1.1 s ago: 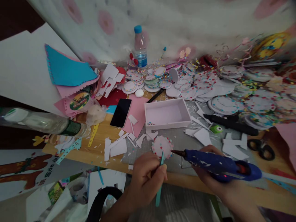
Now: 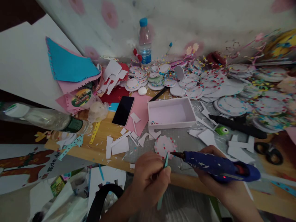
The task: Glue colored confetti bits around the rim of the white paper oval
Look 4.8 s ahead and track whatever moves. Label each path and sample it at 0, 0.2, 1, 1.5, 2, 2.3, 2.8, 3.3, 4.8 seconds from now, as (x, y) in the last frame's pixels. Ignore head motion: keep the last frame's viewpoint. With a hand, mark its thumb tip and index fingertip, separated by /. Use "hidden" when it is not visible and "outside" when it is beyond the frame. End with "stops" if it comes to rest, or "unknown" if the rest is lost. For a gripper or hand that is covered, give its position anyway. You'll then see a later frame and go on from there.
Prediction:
teal tweezers: (163, 179) (163, 179) (163, 179) (164, 179) (160, 177) (157, 176) (172, 179) (184, 163) (189, 155)
blue hot glue gun: (219, 166) (218, 166) (217, 166) (217, 166) (239, 154) (242, 155) (231, 155) stops
left hand: (168, 164)/(164, 187) (168, 165)/(164, 187) (169, 166)/(163, 187) (168, 165)/(164, 188) (164, 163)/(162, 184) (160, 159)/(161, 179) (172, 159)/(167, 178) (176, 151)/(172, 172) (169, 153)/(169, 158)
right hand: (195, 167)/(202, 162) (195, 167)/(202, 162) (195, 167)/(202, 163) (196, 168)/(202, 164) (225, 155)/(242, 154) (233, 163)/(239, 159) (179, 182)/(177, 186) (180, 165)/(187, 177) (189, 150)/(198, 156)

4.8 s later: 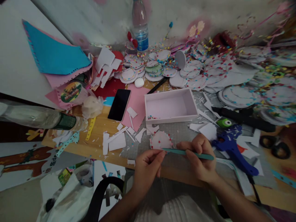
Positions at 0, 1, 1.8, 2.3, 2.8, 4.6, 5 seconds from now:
white paper oval with confetti rim: (161, 142) (161, 142) (161, 142) (161, 142) (161, 142) (167, 145) (167, 145)
left hand: (166, 151)/(166, 155) (164, 151)/(167, 155) (166, 151)/(168, 158) (166, 152)/(168, 160) (166, 151)/(170, 155) (154, 142)/(156, 142) (163, 148)/(160, 148)

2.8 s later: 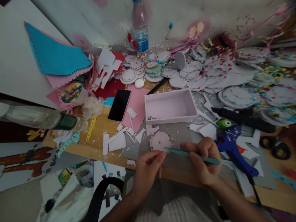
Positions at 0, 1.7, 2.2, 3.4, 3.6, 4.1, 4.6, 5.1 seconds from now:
teal tweezers: hidden hidden hidden (195, 189) (193, 189) (204, 182) (197, 172) (198, 171)
white paper oval with confetti rim: (161, 142) (167, 145) (167, 145) (165, 145) stops
left hand: (166, 152)/(169, 156) (154, 142)/(155, 142) (162, 149)/(160, 148) (167, 147)/(165, 149) (167, 148)/(167, 150) (165, 144)/(162, 148) stops

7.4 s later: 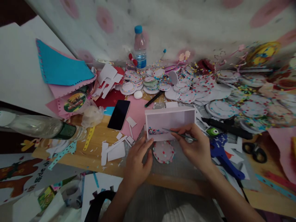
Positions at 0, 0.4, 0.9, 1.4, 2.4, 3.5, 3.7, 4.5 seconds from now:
teal tweezers: (180, 136) (175, 133) (171, 133) (177, 132) (170, 129) (198, 162) (194, 166) (197, 174)
left hand: (148, 151)/(154, 139) (148, 151)/(153, 139) (148, 151)/(154, 140) (146, 149)/(153, 135) (150, 152)/(156, 137) (163, 160)/(166, 152) (160, 162)/(162, 161) (159, 168)/(164, 171)
right hand: (173, 133)/(180, 135) (170, 132)/(180, 133) (168, 133)/(175, 134) (172, 130)/(179, 132) (167, 130)/(171, 128) (190, 159)/(211, 160) (188, 166)/(207, 166) (192, 173)/(216, 175)

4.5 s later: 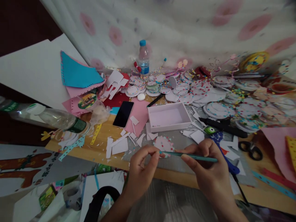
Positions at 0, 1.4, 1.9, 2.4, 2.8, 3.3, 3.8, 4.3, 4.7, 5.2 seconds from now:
teal tweezers: (189, 156) (181, 167) (162, 166) (163, 161) (147, 171) (149, 170) (160, 175) (160, 177) (161, 176) (157, 175)
blue hot glue gun: (221, 153) (221, 153) (221, 153) (221, 153) (217, 151) (220, 161) (224, 177) (217, 180) (216, 179) (218, 153)
left hand: (157, 152)/(161, 155) (162, 154)/(170, 161) (158, 149)/(166, 161) (166, 157)/(171, 167) (151, 156)/(150, 173) (154, 156)/(152, 174) (164, 162)/(160, 182) (166, 164)/(160, 186) (166, 164)/(160, 186) (161, 161)/(160, 181)
right hand: (184, 154)/(204, 156) (176, 167)/(180, 163) (169, 181)/(168, 178) (167, 170)/(171, 190) (211, 153)/(222, 147) unknown

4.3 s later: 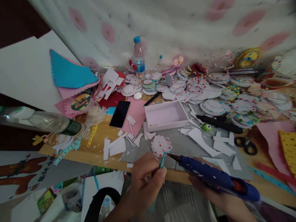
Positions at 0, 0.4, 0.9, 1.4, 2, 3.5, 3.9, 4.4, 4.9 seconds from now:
teal tweezers: (158, 179) (159, 178) (155, 177) (165, 177) (188, 163) (191, 162) stops
blue hot glue gun: (215, 178) (213, 177) (215, 150) (217, 148) stops
left hand: (163, 166)/(158, 188) (164, 166)/(158, 189) (159, 162)/(158, 183) (165, 160)/(162, 176) (164, 147)/(168, 163) (163, 142)/(161, 150) stops
right hand: (192, 176)/(191, 161) (191, 176)/(190, 162) (210, 156)/(215, 147) (185, 175)/(190, 179) (180, 154)/(190, 167) (180, 159)/(191, 161) stops

